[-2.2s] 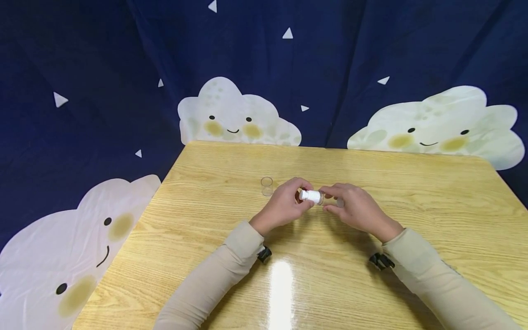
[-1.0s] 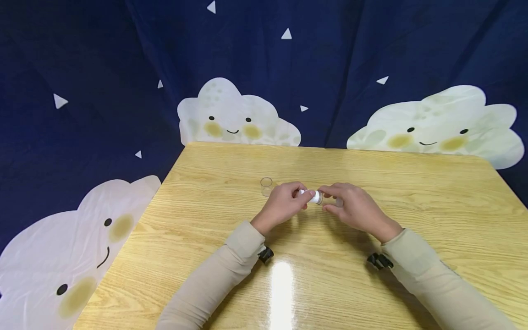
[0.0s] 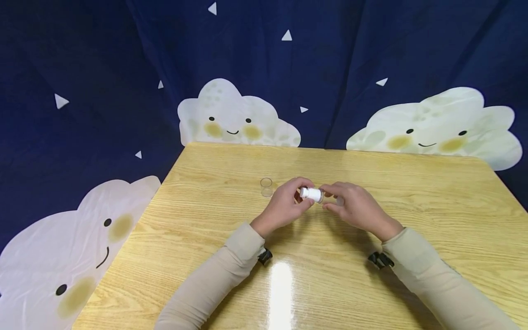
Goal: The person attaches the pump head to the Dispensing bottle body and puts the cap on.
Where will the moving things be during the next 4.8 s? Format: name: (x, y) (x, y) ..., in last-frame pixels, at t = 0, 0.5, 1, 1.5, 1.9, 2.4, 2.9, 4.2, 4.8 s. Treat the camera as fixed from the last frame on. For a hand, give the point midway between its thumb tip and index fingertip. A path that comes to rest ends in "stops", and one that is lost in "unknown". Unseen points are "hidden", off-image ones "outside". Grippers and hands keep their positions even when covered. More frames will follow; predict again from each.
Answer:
left hand: (315, 194) (312, 188) (311, 196) (313, 194) (314, 195) (315, 186) (312, 195) (315, 196) (303, 194)

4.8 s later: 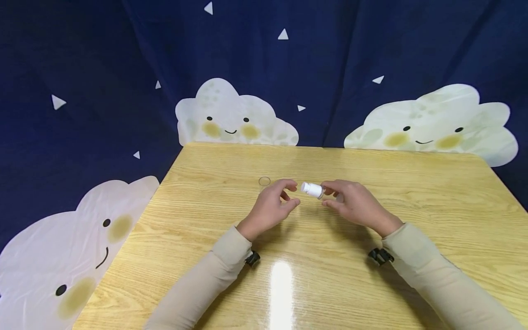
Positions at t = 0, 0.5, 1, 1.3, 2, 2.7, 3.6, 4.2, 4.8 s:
clear dispensing bottle body: (332, 195) (332, 195) (330, 194) (328, 193) (327, 190) (322, 189) (313, 185) stops
white pump head: (312, 190) (312, 189) (313, 184) (311, 182) (312, 180) (316, 172) (315, 167) stops
left hand: (301, 193) (290, 195) (289, 195) (291, 196) (290, 195) (288, 196) (293, 198) (287, 193) (265, 181)
right hand: (323, 195) (323, 194) (322, 191) (319, 189) (318, 189) (319, 181) (313, 177) stops

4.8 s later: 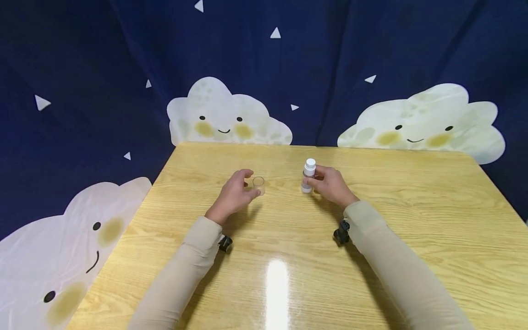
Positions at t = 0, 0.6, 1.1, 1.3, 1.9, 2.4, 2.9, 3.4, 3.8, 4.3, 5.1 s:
clear plastic cap: (258, 185) (259, 185) (261, 185) (262, 184) (265, 177) (271, 169) (271, 167) (275, 165) (276, 163) (281, 160) (280, 156)
left hand: (259, 181) (265, 185) (266, 189) (268, 185) (271, 179) (274, 170) (275, 169) (278, 166) (277, 165) (281, 162) (282, 155)

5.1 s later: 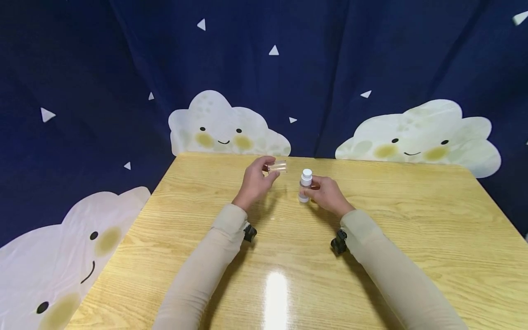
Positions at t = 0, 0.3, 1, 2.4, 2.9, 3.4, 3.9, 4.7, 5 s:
clear plastic cap: (277, 167) (279, 165) (286, 163) (298, 156) (300, 158) (304, 162) (306, 166) (307, 173) (308, 173)
left hand: (279, 165) (280, 163) (286, 159) (302, 152) (306, 157) (310, 161) (310, 166) (312, 170) (312, 172)

